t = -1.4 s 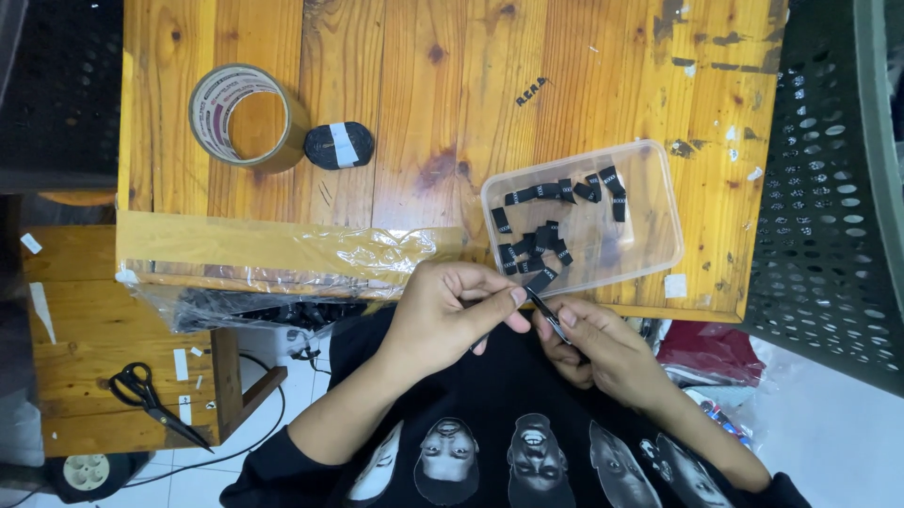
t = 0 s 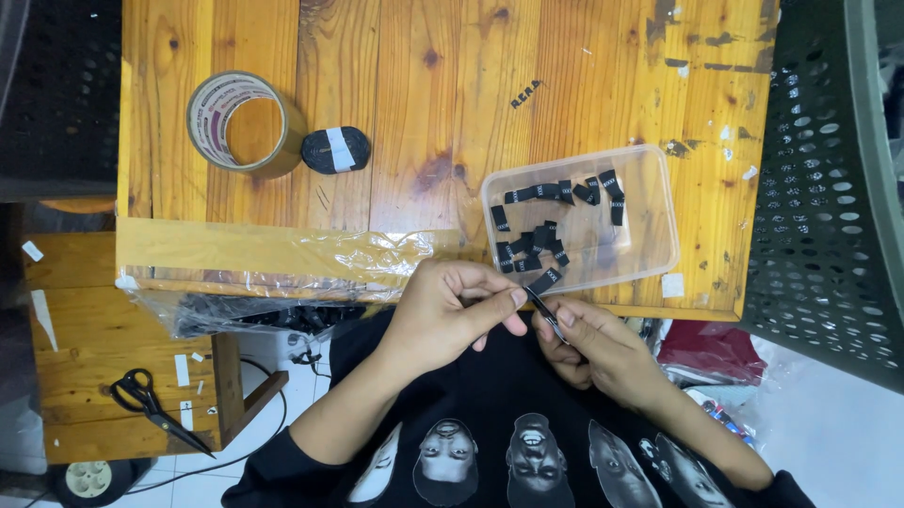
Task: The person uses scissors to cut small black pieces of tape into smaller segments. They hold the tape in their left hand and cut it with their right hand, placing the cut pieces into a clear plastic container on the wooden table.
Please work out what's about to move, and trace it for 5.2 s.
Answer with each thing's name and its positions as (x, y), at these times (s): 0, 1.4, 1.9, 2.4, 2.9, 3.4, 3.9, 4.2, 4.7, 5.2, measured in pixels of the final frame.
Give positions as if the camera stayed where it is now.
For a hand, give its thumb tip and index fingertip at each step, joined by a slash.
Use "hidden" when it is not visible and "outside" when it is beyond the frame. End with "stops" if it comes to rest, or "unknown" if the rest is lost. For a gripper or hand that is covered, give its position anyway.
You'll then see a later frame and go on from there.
small black thread snips: (549, 317) (552, 317) (555, 316) (555, 319) (556, 319) (554, 317) (556, 318) (557, 318) (638, 308) (574, 357)
black label tape strip: (533, 288) (528, 286) (529, 288) (526, 289) (527, 288) (528, 286) (531, 288) (532, 287) (461, 272) (444, 265)
clear plastic container: (581, 223) (581, 223) (581, 223) (581, 223) (581, 223) (581, 223) (581, 223) (581, 223) (581, 224) (524, 256)
left hand: (516, 298)/(529, 297) (522, 298)/(535, 297) (527, 296)/(536, 294) (524, 300)/(534, 298) (525, 298)/(535, 300) (522, 295)/(535, 297) (524, 291)/(536, 296) (527, 289)/(539, 294) (456, 279)/(456, 264) (447, 270)/(446, 271)
right hand: (560, 310)/(540, 340) (562, 308)/(547, 342) (562, 307)/(548, 341) (561, 308)/(550, 342) (564, 307)/(549, 340) (562, 305)/(547, 339) (563, 303)/(546, 339) (563, 304)/(549, 341) (584, 305)/(604, 267) (544, 352)/(533, 315)

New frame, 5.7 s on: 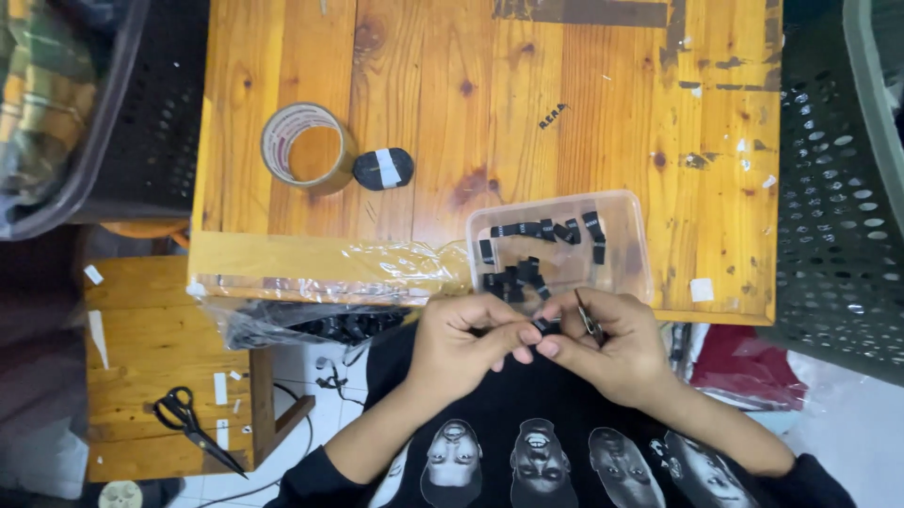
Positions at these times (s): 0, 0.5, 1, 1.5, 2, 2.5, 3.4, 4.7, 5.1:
small black thread snips: (589, 322) (603, 290) (585, 342) (578, 337) (575, 335) (574, 334) stops
black label tape strip: (541, 326) (544, 318) (546, 295) (554, 295) stops
left hand: (539, 331)/(535, 332) (530, 337)/(529, 334) (535, 313)/(540, 311) (546, 311)/(550, 314) (540, 313)/(544, 313) (538, 313)/(543, 311) stops
right hand: (541, 342)/(546, 318) (565, 300)/(558, 299) (594, 337)/(580, 371) (576, 322)/(575, 358) (577, 317)/(565, 355) (575, 317)/(567, 355) stops

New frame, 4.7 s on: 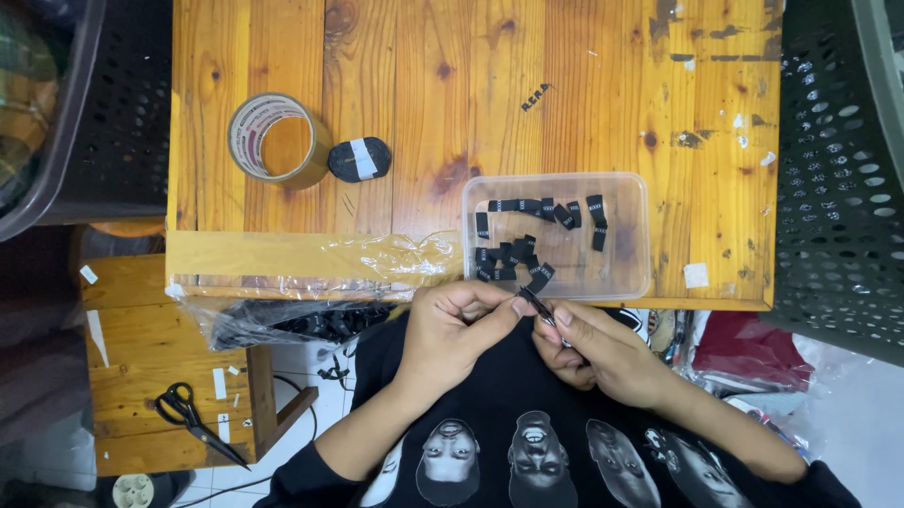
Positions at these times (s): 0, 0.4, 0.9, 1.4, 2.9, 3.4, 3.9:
small black thread snips: (552, 323) (552, 322) (551, 321) (550, 322) (552, 322) (553, 317) (588, 319)
black label tape strip: (531, 288) (531, 289) (521, 296) (520, 296) (524, 301) (524, 297) (542, 330)
left hand: (520, 306)/(525, 304) (519, 306)/(524, 304) (521, 304)/(526, 302) (522, 305)/(528, 303) (524, 306)/(530, 307) (525, 304)/(531, 302) (535, 340)/(540, 344)
right hand: (558, 310)/(553, 350) (556, 310)/(552, 350) (555, 309)/(551, 349) (555, 311)/(551, 351) (557, 311)/(554, 351) (558, 308)/(556, 348) (543, 340)/(547, 328)

